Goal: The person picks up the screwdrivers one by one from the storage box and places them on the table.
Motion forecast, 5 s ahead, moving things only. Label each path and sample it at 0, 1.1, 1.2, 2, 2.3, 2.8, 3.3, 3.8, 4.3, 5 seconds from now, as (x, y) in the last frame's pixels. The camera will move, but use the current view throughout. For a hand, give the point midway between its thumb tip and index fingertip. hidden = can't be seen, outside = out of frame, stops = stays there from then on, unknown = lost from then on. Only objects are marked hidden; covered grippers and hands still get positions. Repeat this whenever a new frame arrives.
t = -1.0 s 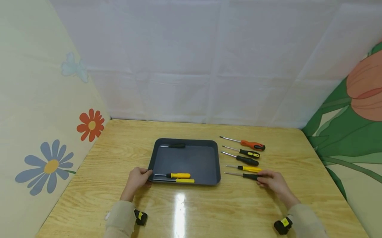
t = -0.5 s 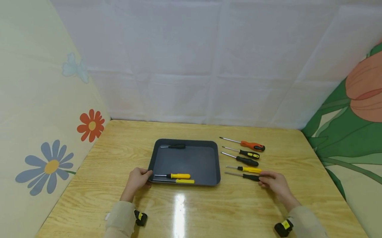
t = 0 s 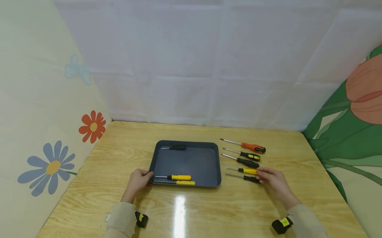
right hand: (260, 171) (241, 158) (239, 157) (226, 150) (222, 149) (214, 147) (209, 147) (205, 145) (200, 147) (194, 148)

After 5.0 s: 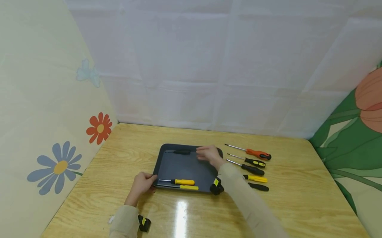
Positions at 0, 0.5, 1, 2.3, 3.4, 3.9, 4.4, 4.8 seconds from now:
right hand: (198, 152) (194, 152) (192, 152) (186, 153) (185, 152) (188, 151) stops

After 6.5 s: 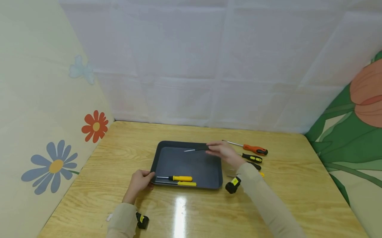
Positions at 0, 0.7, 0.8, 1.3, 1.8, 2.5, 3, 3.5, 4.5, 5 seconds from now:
small black-handled screwdriver: (198, 149) (207, 149) (209, 149) (215, 149) (225, 149) (236, 150) (243, 150) (252, 151) (269, 156) (276, 157)
right hand: (210, 147) (220, 147) (222, 147) (228, 147) (239, 147) (249, 149) (258, 150) (267, 152) (287, 157) (295, 159)

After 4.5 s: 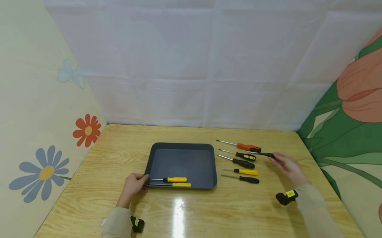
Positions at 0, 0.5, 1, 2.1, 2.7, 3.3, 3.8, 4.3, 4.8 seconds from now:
small black-handled screwdriver: (262, 154) (268, 155) stops
right hand: (279, 154) (287, 156) (287, 158) (284, 159) (286, 160) (287, 156) (281, 153) (276, 148) (268, 146)

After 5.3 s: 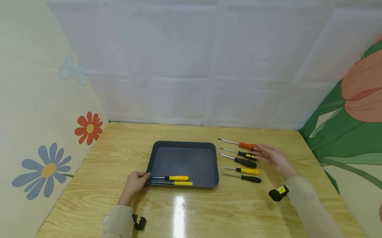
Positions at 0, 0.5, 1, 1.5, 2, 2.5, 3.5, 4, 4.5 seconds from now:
right hand: (261, 146) (251, 150) (244, 151) (235, 154) (226, 159) (222, 159) (209, 161) (203, 161) (196, 164)

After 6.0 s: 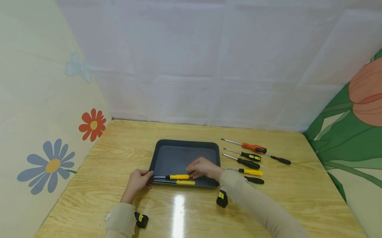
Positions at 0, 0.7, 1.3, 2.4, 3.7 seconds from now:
yellow-handled screwdriver with black collar: (172, 177) (171, 177) (171, 175) (170, 175) (176, 169)
right hand: (188, 172) (186, 173) (185, 171) (179, 174) (187, 167)

